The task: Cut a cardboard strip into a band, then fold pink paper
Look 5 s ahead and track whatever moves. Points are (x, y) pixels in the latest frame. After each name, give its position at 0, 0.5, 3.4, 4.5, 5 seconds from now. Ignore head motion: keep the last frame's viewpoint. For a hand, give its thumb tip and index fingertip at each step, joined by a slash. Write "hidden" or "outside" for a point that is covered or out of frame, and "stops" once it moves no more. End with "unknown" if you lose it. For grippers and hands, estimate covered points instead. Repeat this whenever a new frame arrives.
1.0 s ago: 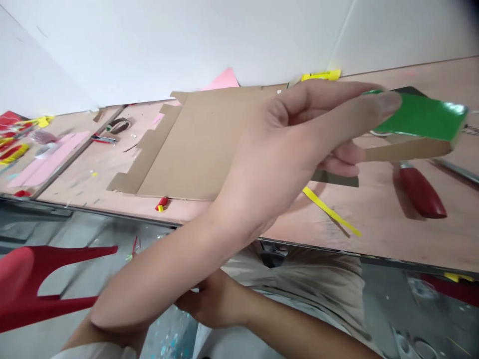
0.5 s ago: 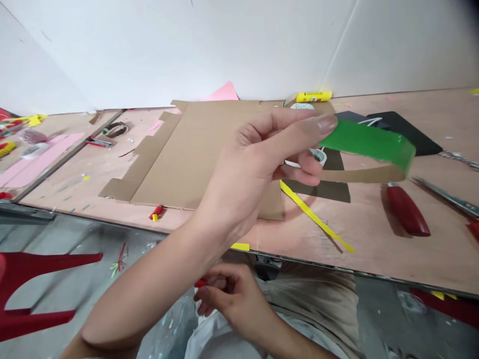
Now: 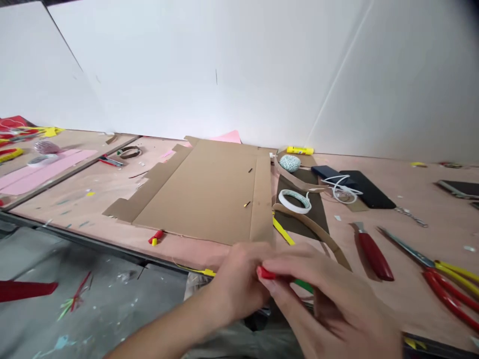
long cardboard strip with one green side: (329, 242) (324, 241) (321, 172) (298, 242) (290, 232)
small folded red piece: (265, 272) (265, 271) (217, 207) stops
left hand: (285, 279)/(292, 280) (279, 292)/(286, 296) (327, 328)/(310, 290) (297, 251)/(297, 244) unknown
right hand: (266, 272)/(258, 273) (256, 270)/(254, 266) (296, 271)/(283, 265) (332, 231)/(321, 236) (336, 176)/(334, 188)

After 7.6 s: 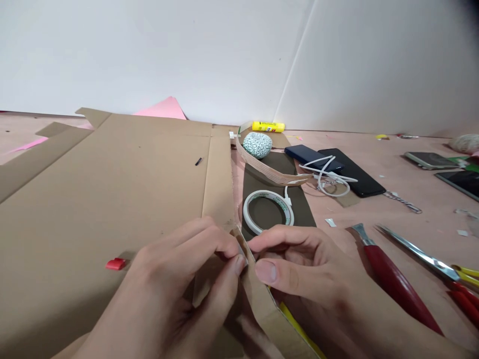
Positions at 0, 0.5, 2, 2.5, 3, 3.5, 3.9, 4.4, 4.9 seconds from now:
long cardboard strip with one green side: (269, 319) (271, 321) (292, 326) (290, 327) (290, 328) (290, 330) (295, 335) (285, 340) (289, 341)
left hand: (235, 263)/(236, 288) (235, 261)/(238, 283) (230, 263)/(240, 290) (234, 263)/(228, 298) (237, 264)/(216, 305) (233, 268)/(226, 306) (230, 285)/(239, 307) (226, 279)/(235, 300) (230, 267)/(238, 295)
right hand: (251, 268)/(249, 253) (248, 270)/(250, 257) (256, 251)/(252, 242) (256, 252)/(251, 246) (252, 251)/(247, 247) (253, 253)/(248, 250) (251, 248)/(248, 246) (238, 262)/(240, 253) (245, 256)/(247, 247)

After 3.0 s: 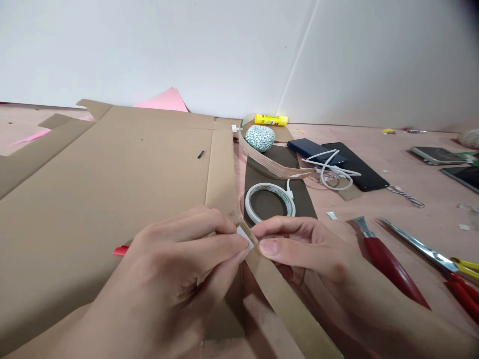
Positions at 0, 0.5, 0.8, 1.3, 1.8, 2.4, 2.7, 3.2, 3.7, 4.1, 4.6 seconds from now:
long cardboard strip with one green side: (290, 309) (291, 311) (295, 315) (285, 320) (289, 321) (289, 324) (300, 325) (303, 320) (313, 325) (320, 338) (317, 341)
left hand: (239, 251)/(219, 288) (236, 255)/(230, 290) (234, 270)/(242, 290) (229, 266)/(237, 285) (233, 254)/(241, 279) (244, 255)/(259, 232) (253, 259)/(269, 223) (238, 249)/(263, 254) (240, 247)/(267, 249) (255, 251)/(257, 280) (256, 237)/(252, 273)
right hand: (255, 239)/(250, 236) (256, 240)/(250, 239) (254, 235)/(251, 235) (241, 250)/(243, 242) (248, 244)/(249, 236) (246, 248)/(247, 241) (244, 255)/(249, 256) (244, 258)/(252, 275) (248, 260)/(264, 279) (240, 262)/(237, 285) (255, 251)/(244, 281)

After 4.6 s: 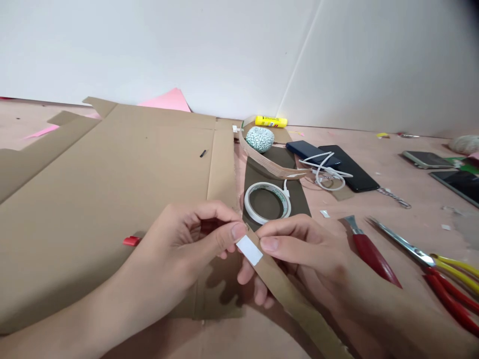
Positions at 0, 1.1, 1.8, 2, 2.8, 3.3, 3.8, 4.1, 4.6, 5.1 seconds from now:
long cardboard strip with one green side: (301, 307) (310, 297) (311, 299) (312, 301) (289, 308) (289, 315) (275, 314) stops
left hand: (254, 227)/(250, 256) (259, 241)/(261, 251) (260, 247)/(265, 257) (247, 233)/(263, 231) (250, 249)/(249, 269) (254, 247)/(250, 269) (258, 249)/(257, 269) (260, 247)/(256, 270) (258, 247)/(259, 264) (259, 249)/(259, 266)
right hand: (253, 239)/(242, 265) (254, 242)/(247, 252) (252, 241)/(247, 252) (257, 236)/(248, 253) (261, 238)/(261, 251) (263, 244)/(256, 270) (258, 248)/(245, 271) (258, 246)/(245, 267) (259, 247)/(253, 268) (258, 248)/(255, 269)

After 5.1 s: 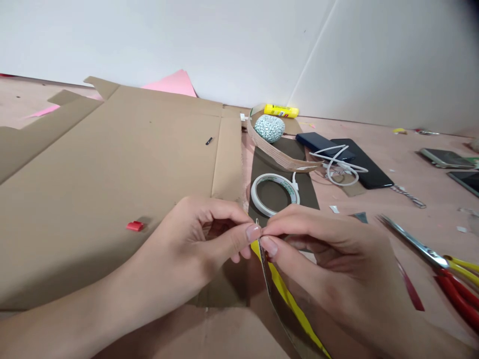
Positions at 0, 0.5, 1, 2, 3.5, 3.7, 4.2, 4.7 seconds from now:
long cardboard strip with one green side: (283, 309) (282, 309) (281, 310) (276, 312) (311, 301) (329, 302) (323, 309) (325, 310)
left hand: (269, 240)/(268, 257) (266, 235)/(262, 256) (267, 235)/(266, 256) (268, 240)/(269, 257) (251, 240)/(269, 253) (259, 240)/(262, 267) (273, 248)/(267, 276) (267, 248)/(258, 285)
right hand: (266, 238)/(264, 260) (264, 236)/(257, 257) (263, 234)/(259, 257) (259, 236)/(260, 254) (252, 235)/(272, 260) (255, 247)/(280, 269) (256, 255)/(282, 268) (257, 252)/(280, 265)

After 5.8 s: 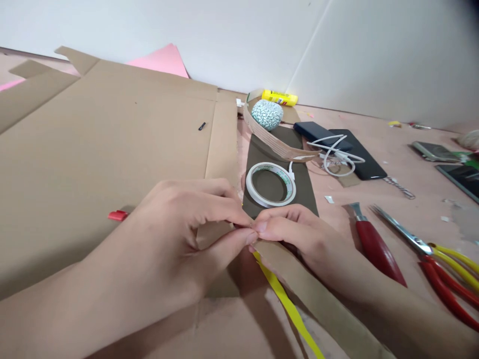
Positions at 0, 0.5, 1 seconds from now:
left hand: (252, 231)/(249, 260) (247, 228)/(240, 260) (238, 239)/(247, 267)
right hand: (248, 232)/(274, 254) (247, 231)/(273, 253) (241, 237)/(263, 258)

